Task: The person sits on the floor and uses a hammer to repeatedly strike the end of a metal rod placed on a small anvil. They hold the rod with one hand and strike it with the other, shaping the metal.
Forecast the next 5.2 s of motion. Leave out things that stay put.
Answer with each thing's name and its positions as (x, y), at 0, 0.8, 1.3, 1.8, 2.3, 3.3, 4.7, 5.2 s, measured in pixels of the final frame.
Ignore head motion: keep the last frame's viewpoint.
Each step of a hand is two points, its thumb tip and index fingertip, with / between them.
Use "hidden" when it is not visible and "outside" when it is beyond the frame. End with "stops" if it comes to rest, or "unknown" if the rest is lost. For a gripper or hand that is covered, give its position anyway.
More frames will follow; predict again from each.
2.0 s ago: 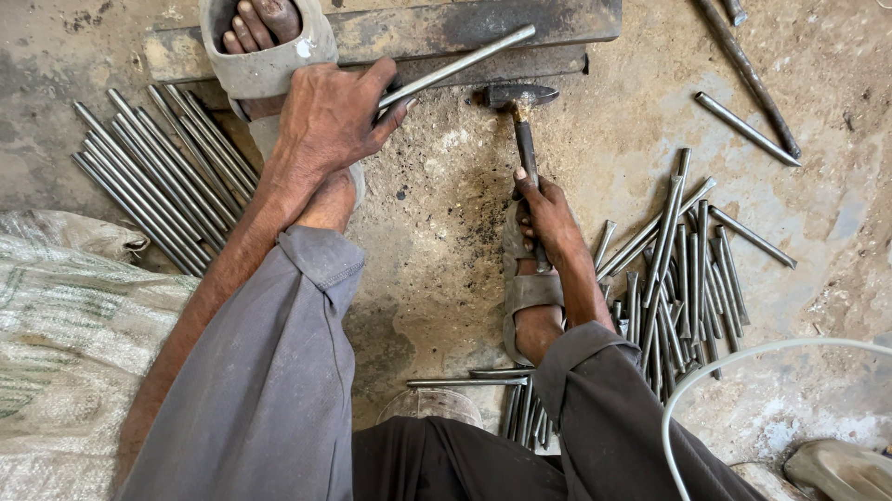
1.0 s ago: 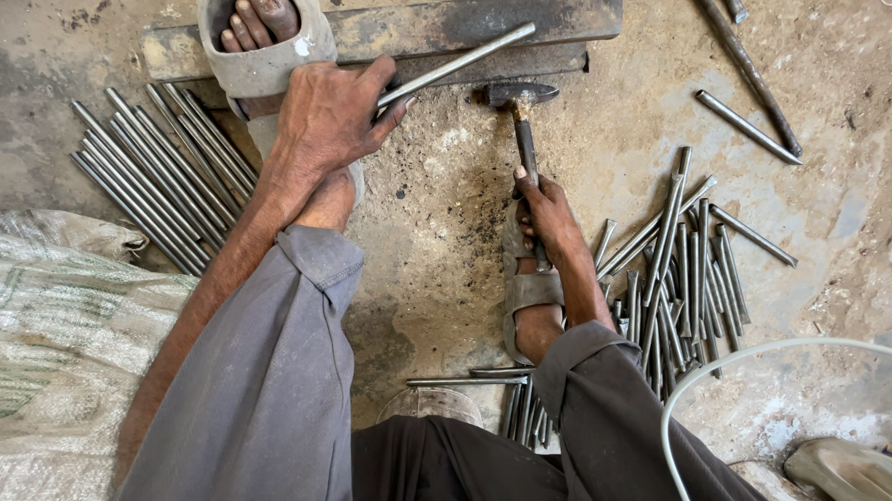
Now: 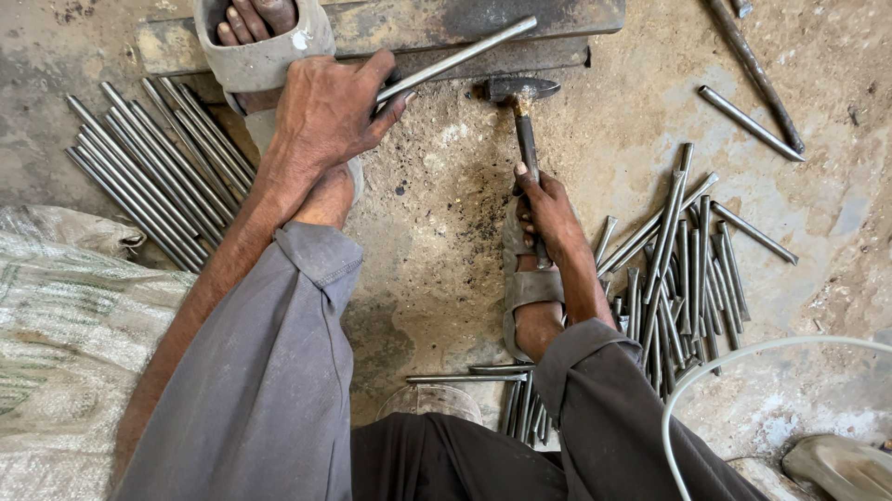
hammer with dark handle: (525, 145) (526, 144) (526, 145) (525, 145) (525, 146) (611, 136) (579, 80) (598, 78)
left hand: (405, 102)/(379, 80) (404, 100)/(380, 80) (405, 102)/(380, 80) (404, 102)/(379, 79) (403, 102)/(379, 81) (420, 107)/(402, 85) stops
right hand: (522, 172)/(517, 195) (524, 175)/(517, 196) (522, 173)/(516, 195) (521, 173)/(516, 196) (521, 176)/(515, 185) (587, 174)/(599, 204) (577, 116)/(555, 140) (599, 121)/(572, 136)

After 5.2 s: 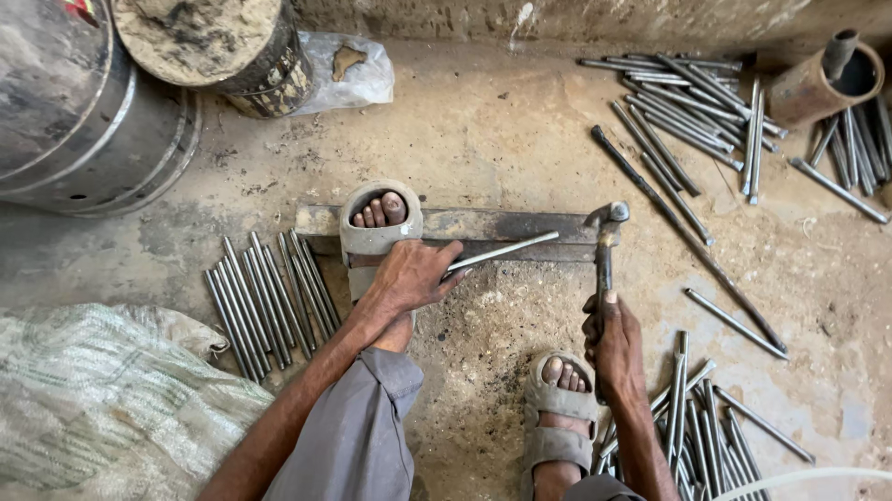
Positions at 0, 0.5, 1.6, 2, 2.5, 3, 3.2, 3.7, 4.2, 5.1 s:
hammer with dark handle: (605, 270) (604, 276) (580, 284) (621, 278) (613, 275) (627, 282) (582, 275) (584, 269) (580, 278) (571, 285)
right hand: (608, 302)/(586, 311) (586, 297)/(588, 306) (584, 302)/(574, 328) (605, 304)/(590, 318) (605, 308)/(585, 325) (613, 313)/(591, 328) (585, 295)/(567, 321) (585, 292)/(567, 309) (585, 291)/(571, 320) (577, 308)/(558, 333)

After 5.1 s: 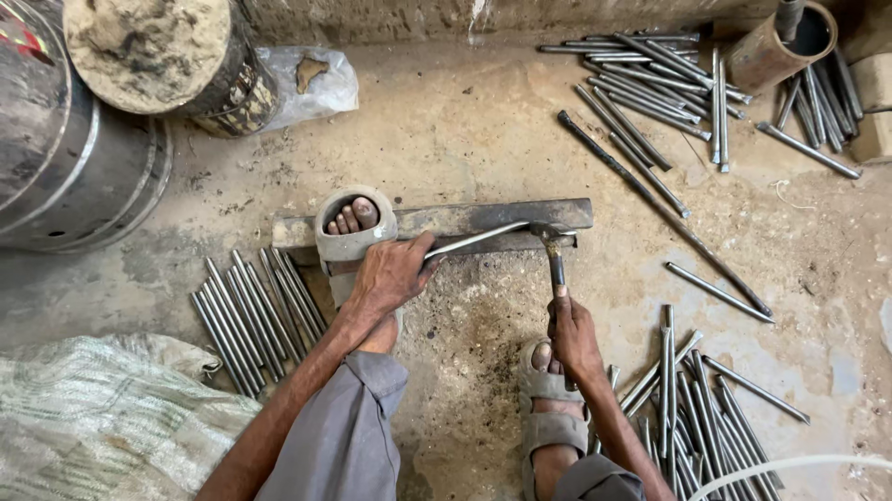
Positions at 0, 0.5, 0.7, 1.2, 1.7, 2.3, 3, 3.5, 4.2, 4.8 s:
hammer with dark handle: (557, 271) (549, 261) (539, 268) (580, 254) (555, 261) (559, 263) (588, 257) (595, 248) (550, 259) (552, 270)
shiny steel rod: (471, 239) (475, 246) (472, 249) (476, 240) (473, 240) (473, 241) (474, 241) (471, 238) (470, 243) (437, 247)
left hand: (439, 259)/(432, 240) (439, 264)/(436, 247) (435, 266)/(439, 246) (444, 258)/(436, 243) (441, 258)/(436, 241) (433, 264)/(435, 245) (433, 262)/(432, 246) (436, 262)/(430, 246) (431, 265)/(433, 241) (418, 261)/(406, 247)
right hand: (565, 293)/(550, 320) (559, 282)/(546, 308) (549, 288)/(542, 316) (584, 279)/(566, 303) (561, 286)/(547, 308) (565, 278)/(553, 300) (598, 293)/(579, 315) (598, 286)/(577, 307) (561, 278)/(551, 307) (558, 292)/(547, 319)

